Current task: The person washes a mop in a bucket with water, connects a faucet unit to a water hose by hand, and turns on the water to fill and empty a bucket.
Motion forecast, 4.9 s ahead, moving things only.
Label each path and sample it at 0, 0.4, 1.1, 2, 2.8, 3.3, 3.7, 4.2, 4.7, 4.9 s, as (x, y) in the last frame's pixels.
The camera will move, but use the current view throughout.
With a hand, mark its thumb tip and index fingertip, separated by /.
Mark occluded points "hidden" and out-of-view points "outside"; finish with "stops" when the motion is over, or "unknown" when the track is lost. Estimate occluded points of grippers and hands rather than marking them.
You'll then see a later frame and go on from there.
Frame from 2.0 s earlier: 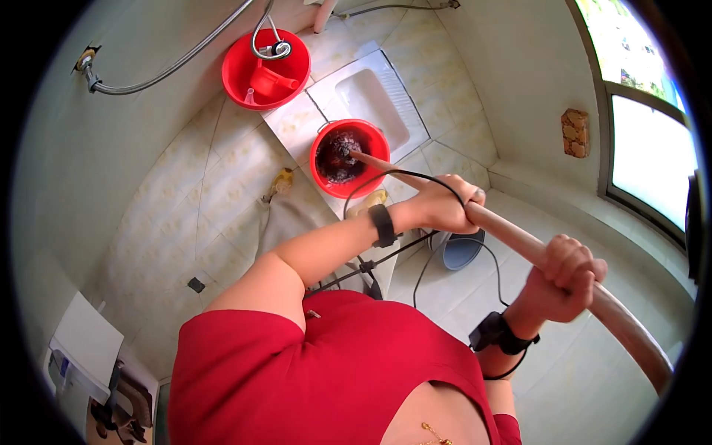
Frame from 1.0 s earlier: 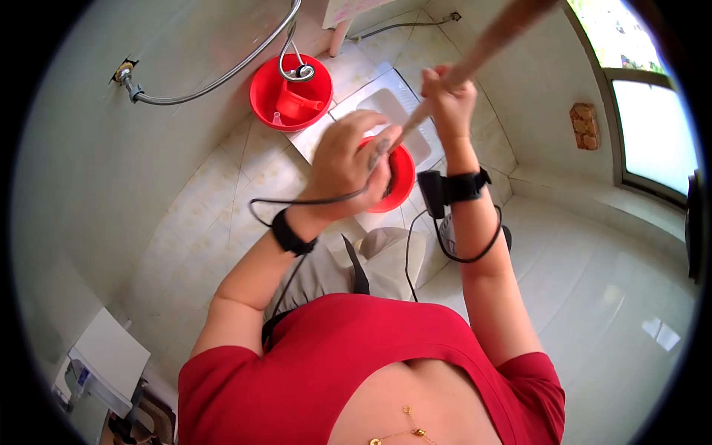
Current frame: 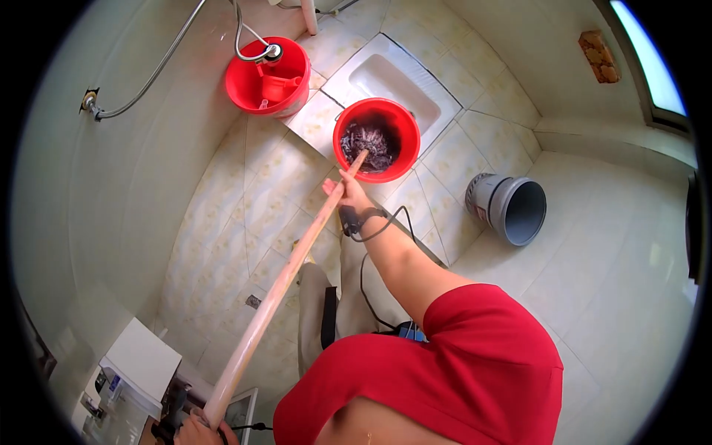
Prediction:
wooden-handled string mop: (315, 228) (309, 267) (295, 283) (281, 285) (289, 283) (290, 280) (297, 257) (314, 177) (328, 154) (331, 154)
left hand: (212, 416)/(201, 412) (236, 426)/(230, 427) (229, 391)/(226, 389) (208, 371)/(206, 369) (216, 372)/(214, 369) (214, 369)/(212, 366) (219, 354)/(218, 351) (217, 333)/(212, 326) (198, 322)/(192, 311) (195, 320)/(190, 309)
right hand: (340, 169)/(333, 177) (324, 216)/(327, 221) (295, 256)/(299, 261) (274, 264)/(278, 268) (278, 262)/(284, 267) (280, 258)/(284, 263) (286, 228)/(291, 237) (323, 126)/(328, 130) (355, 106)/(359, 111) (361, 106)/(366, 110)

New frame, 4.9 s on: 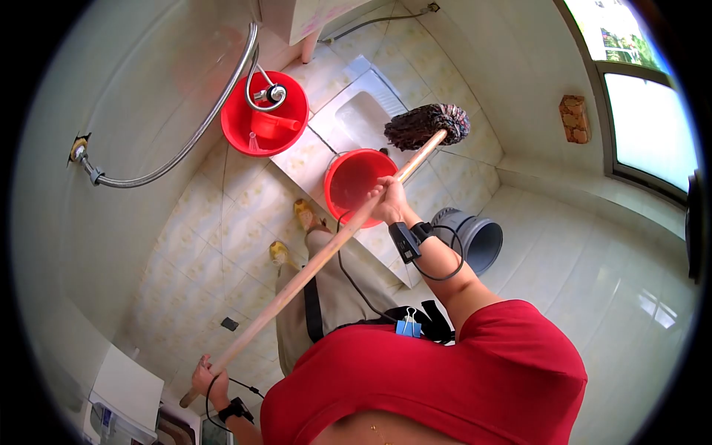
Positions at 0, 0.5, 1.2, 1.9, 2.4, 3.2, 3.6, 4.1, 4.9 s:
wooden-handled string mop: (353, 225) (358, 230) (356, 229) (356, 229) (357, 226) (350, 229) (350, 245) (354, 248) (361, 263)
left hand: (216, 369)/(209, 358) (219, 378)/(213, 371) (219, 381)/(211, 374) (228, 382)/(220, 375) (227, 390)/(219, 384) (202, 363)/(194, 355) (192, 331)/(187, 323) (204, 329)/(202, 320) (211, 366)/(209, 364)
right hand: (378, 179)/(383, 184) (377, 193)/(380, 198) (373, 195)/(378, 198) (373, 191)/(379, 196) (373, 190)/(378, 196) (375, 192)/(380, 198) (392, 203)/(396, 211) (402, 206)/(404, 212) (388, 224)/(391, 231)

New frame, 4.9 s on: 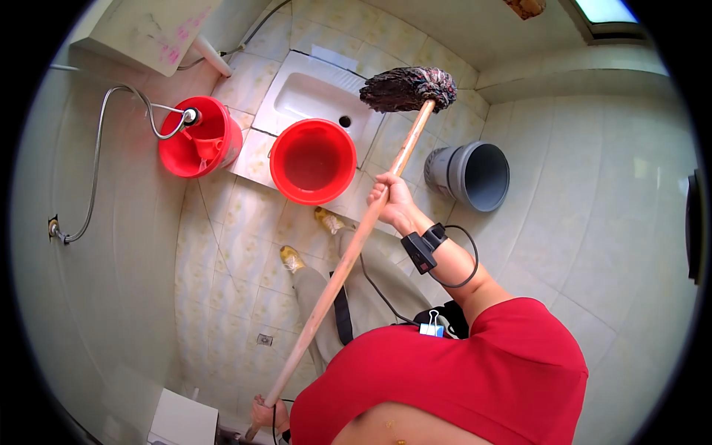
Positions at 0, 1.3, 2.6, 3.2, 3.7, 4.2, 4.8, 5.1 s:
wooden-handled string mop: (366, 226) (376, 173) (373, 185) (373, 181) (371, 182) (362, 176) stops
red plastic bucket: (313, 161) (313, 161) (336, 140) (354, 133) (348, 130) (345, 130) (341, 123) (340, 122)
left hand: (264, 399)/(261, 398) (211, 316)/(208, 324) (277, 296)/(272, 290) (273, 290)/(268, 284) (276, 287)/(267, 281) (277, 270)/(269, 266) (272, 271)/(264, 270) (278, 273)/(267, 272)
right hand: (377, 176)/(383, 182) (389, 167)/(387, 172) (355, 129)/(351, 131) (373, 114)/(372, 118) (362, 98)/(361, 101) (349, 86)/(346, 88) (346, 75)/(345, 75) (346, 75)/(345, 76)

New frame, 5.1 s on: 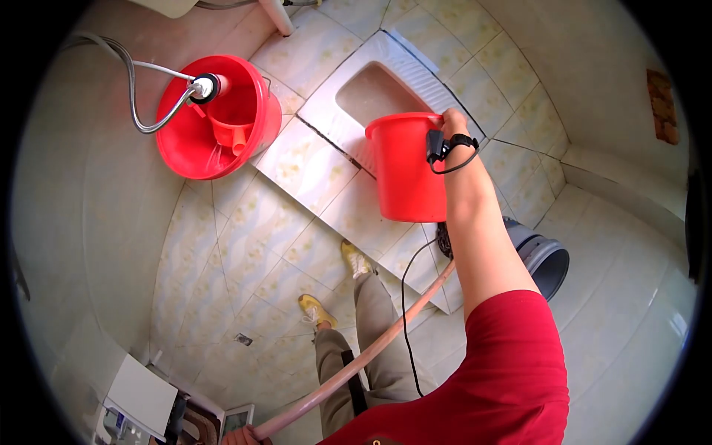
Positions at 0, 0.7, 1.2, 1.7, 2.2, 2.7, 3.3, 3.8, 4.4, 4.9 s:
wooden-handled string mop: (395, 330) (372, 362) (342, 363) (310, 368) (295, 369) (342, 356) (406, 357) (383, 363) (359, 412) (349, 434)
red plastic bucket: (408, 167) (383, 175) (349, 176) (353, 171) stops
left hand: (259, 436)/(249, 434) (254, 433)/(247, 429) (242, 411)/(239, 409) (235, 398)/(230, 396) (227, 392)/(223, 388) (226, 395)/(221, 385) (251, 444)/(250, 434) (185, 426)/(180, 428) (160, 433)/(155, 433) (152, 444)/outside
right hand: (445, 116)/(443, 116) (413, 220)/(410, 218) (351, 227)/(348, 225) (300, 262)/(299, 260) (221, 288)/(224, 286) (285, 381)/(285, 356) (406, 323)/(389, 313) (379, 318)/(378, 325) (332, 402)/(334, 413) (321, 409)/(323, 419)

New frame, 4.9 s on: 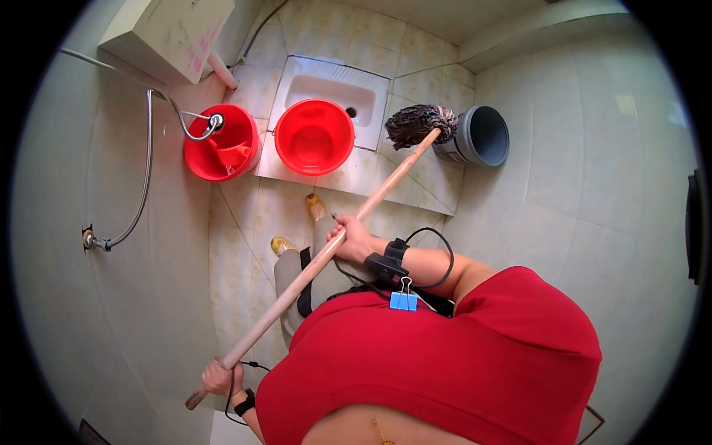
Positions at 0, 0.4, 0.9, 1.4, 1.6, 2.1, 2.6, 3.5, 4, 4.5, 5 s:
wooden-handled string mop: (358, 217) (335, 224) (281, 189) (279, 203) (277, 205) (275, 206) (297, 208) (307, 183) stops
left hand: (225, 356)/(220, 361) (228, 338)/(217, 333) (258, 320)/(241, 307) (216, 296)/(206, 289) (215, 283)/(201, 273) (220, 309)/(240, 323) (234, 273)/(232, 274) (224, 155)/(219, 150) (224, 98)/(215, 93) (231, 106)/(220, 100) (220, 151)/(216, 149)
right hand: (337, 217)/(341, 224) (333, 209)/(334, 213) (310, 165)/(304, 171) (303, 176)/(298, 181) (298, 180)/(294, 184) (292, 177)/(291, 181) (279, 210)/(279, 213) (291, 167)/(287, 169) (280, 148)/(276, 150) (280, 142)/(276, 146) (228, 100)/(228, 118)

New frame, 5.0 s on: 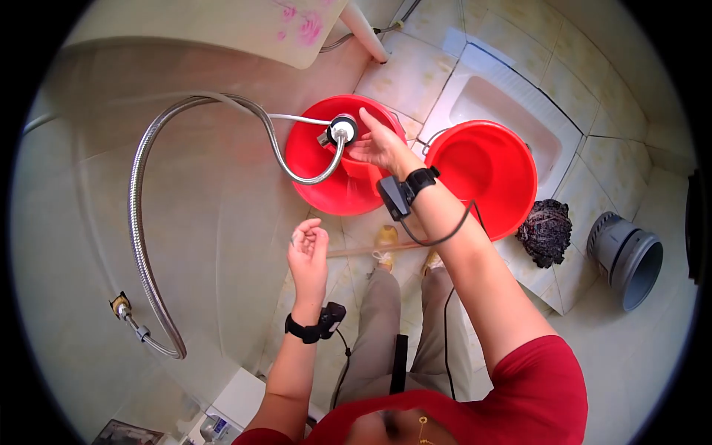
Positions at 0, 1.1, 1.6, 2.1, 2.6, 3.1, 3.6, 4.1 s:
white faucet unit with chrome spout and hose: (345, 130) (349, 157) (344, 177) (342, 185) (340, 178) (336, 200) (412, 244) (454, 259)
left hand: (320, 232)/(316, 222) (317, 238)/(302, 220) (318, 250)/(296, 232) (305, 260)/(293, 253) (340, 213)/(315, 180) (324, 222)/(315, 196) (393, 256)/(412, 240) (463, 275)/(489, 265)
right hand: (363, 111)/(360, 135) (341, 163)/(336, 160) (325, 210)/(320, 201) (310, 229)/(309, 210) (299, 227)/(304, 206) (374, 203)/(369, 193) (557, 251)/(549, 245) (575, 333)/(574, 330)

